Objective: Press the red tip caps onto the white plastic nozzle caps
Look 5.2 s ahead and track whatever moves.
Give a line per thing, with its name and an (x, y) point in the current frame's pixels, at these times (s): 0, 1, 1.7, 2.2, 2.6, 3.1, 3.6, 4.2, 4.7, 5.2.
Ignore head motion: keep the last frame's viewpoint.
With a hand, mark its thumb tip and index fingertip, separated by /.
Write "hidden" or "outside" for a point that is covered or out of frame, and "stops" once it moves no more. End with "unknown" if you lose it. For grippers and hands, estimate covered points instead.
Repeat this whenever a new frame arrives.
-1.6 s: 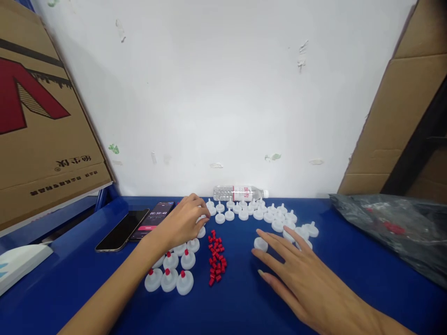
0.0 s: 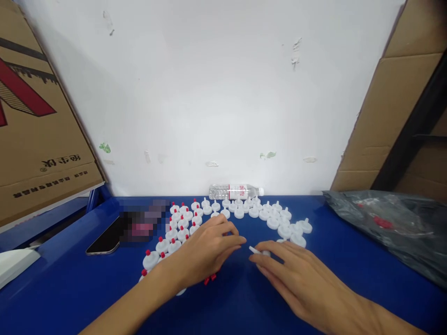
white plastic nozzle cap: (262, 253) (262, 255) (256, 282) (256, 280) hidden hidden hidden hidden hidden hidden
left hand: (238, 245)/(249, 245) (246, 251)/(248, 262) (248, 271)/(244, 285) (250, 267)/(243, 282) (197, 200)/(198, 204) (180, 206)/(176, 219) (183, 209)/(179, 220) (181, 218)/(181, 223) unknown
right hand: (270, 268)/(251, 261) (273, 264)/(269, 267) (263, 293)/(261, 303) (260, 295)/(265, 299) (273, 273)/(260, 265) (267, 274)/(254, 272) (269, 276)/(254, 282) (270, 280)/(255, 287) stops

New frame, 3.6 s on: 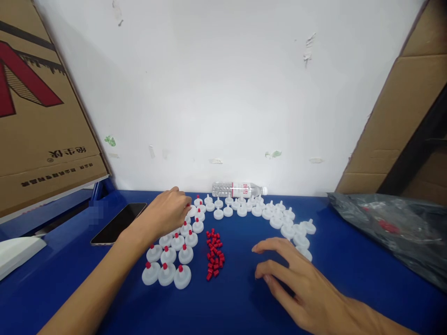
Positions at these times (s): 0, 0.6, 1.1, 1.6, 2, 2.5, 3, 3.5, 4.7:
white plastic nozzle cap: (219, 213) (219, 213) (219, 213) (219, 213) (219, 213) (220, 215) (241, 246) (246, 257) (254, 271)
left hand: (187, 204)/(183, 215) (185, 214)/(184, 218) unknown
right hand: (273, 274)/(258, 279) (274, 277)/(259, 284) (274, 278)/(258, 283) (274, 277)/(258, 284) (274, 276)/(257, 282) (274, 278)/(258, 286) (267, 275)/(249, 268) (260, 297)/(240, 252) (263, 287)/(242, 265)

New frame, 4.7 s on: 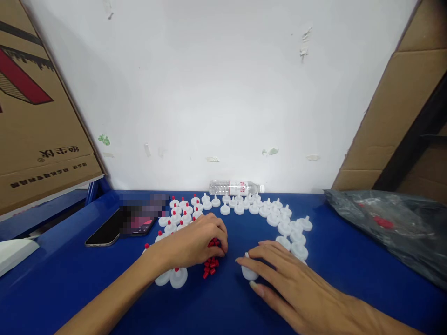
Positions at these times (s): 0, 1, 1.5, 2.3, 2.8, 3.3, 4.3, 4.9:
white plastic nozzle cap: (249, 269) (261, 254) (265, 248) (246, 223) (187, 196) stops
red tip cap: hidden hidden (251, 246) (234, 214) hidden hidden (185, 192) (185, 192)
white plastic nozzle cap: (225, 209) (225, 209) (225, 209) (225, 209) (225, 209) (225, 209) (257, 252) (260, 259)
left hand: (223, 254)/(225, 259) (236, 243)/(256, 246) (250, 249)/(251, 246) (230, 212)/(236, 215) (187, 191)/(190, 194) (214, 194)/(218, 197) (251, 244)/(256, 249) (220, 250)/(223, 253)
right hand: (259, 285)/(238, 264) (267, 264)/(259, 254) (279, 257)/(264, 253) (281, 266)/(273, 263) (278, 272)/(256, 267) (276, 279)/(251, 276) (264, 270)/(246, 260) (267, 271)/(250, 267)

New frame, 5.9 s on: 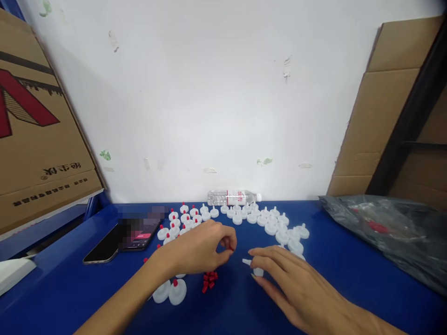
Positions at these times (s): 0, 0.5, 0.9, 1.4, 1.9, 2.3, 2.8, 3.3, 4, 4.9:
white plastic nozzle cap: (256, 267) (257, 259) (260, 259) (262, 266) (260, 270) (217, 209) (170, 211) hidden hidden hidden
red tip cap: (231, 250) (244, 254) (249, 255) (249, 263) hidden hidden hidden hidden hidden hidden
left hand: (228, 254)/(234, 255) (243, 255)/(254, 263) (253, 257)/(253, 268) (250, 263)/(246, 283) (245, 264)/(247, 286) (212, 207)/(209, 218) (168, 205)/(169, 211) (175, 215)/(177, 219) (176, 216)/(178, 221) (172, 222)/(175, 226)
right hand: (263, 277)/(249, 268) (267, 271)/(258, 273) (271, 269)/(263, 276) (281, 278)/(272, 293) (276, 277)/(264, 287) (265, 272)/(257, 275) (265, 280)/(256, 287) (263, 282)/(260, 291) stops

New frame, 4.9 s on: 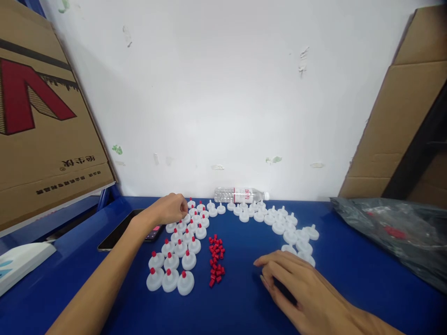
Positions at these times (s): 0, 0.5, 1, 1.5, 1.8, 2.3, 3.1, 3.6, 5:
white plastic nozzle cap: (288, 249) (288, 250) (287, 251) (287, 252) (287, 252) (287, 252) (272, 254) (273, 257) (263, 233)
red tip cap: hidden hidden hidden hidden (211, 237) (227, 240) (260, 246) (262, 250) (265, 226)
left hand: (180, 215)/(183, 220) (193, 205)/(193, 209) (210, 228)/(213, 232) (206, 239)/(211, 239) (205, 238)/(208, 243) (214, 217)/(215, 221) (264, 248)/(262, 251) (257, 253)/(254, 265) (207, 231)/(217, 236)
right hand: (273, 282)/(268, 290) (280, 266)/(269, 271) (271, 257)/(267, 243) (275, 254)/(274, 238) (275, 253)/(276, 235) (275, 251)/(271, 234) (295, 269)/(261, 264) (292, 266)/(266, 269) (282, 255)/(277, 248)

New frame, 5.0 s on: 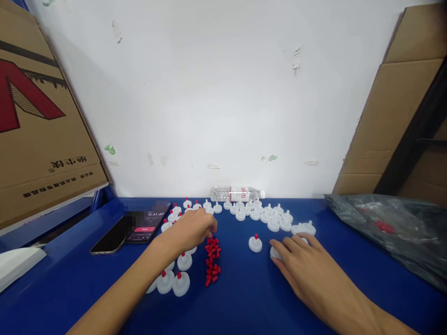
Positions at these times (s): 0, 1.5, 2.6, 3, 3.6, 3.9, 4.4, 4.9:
white plastic nozzle cap: (276, 253) (263, 259) (265, 251) (268, 255) (262, 247) (242, 238) (240, 235) (240, 235)
red tip cap: hidden hidden (252, 248) (254, 251) (244, 237) (240, 233) (241, 227) (241, 227)
left hand: (203, 231)/(213, 235) (239, 234)/(239, 234) (255, 251)/(254, 250) (258, 253)/(250, 269) (258, 243)/(263, 246) (241, 235)/(247, 233) (213, 234)/(216, 238) (213, 238)/(215, 242)
right hand: (278, 253)/(272, 246) (266, 266)/(248, 243) (270, 261)/(268, 254) (273, 266)/(281, 277) (269, 258)/(272, 259) (282, 233)/(291, 240) (274, 246)/(285, 251) unknown

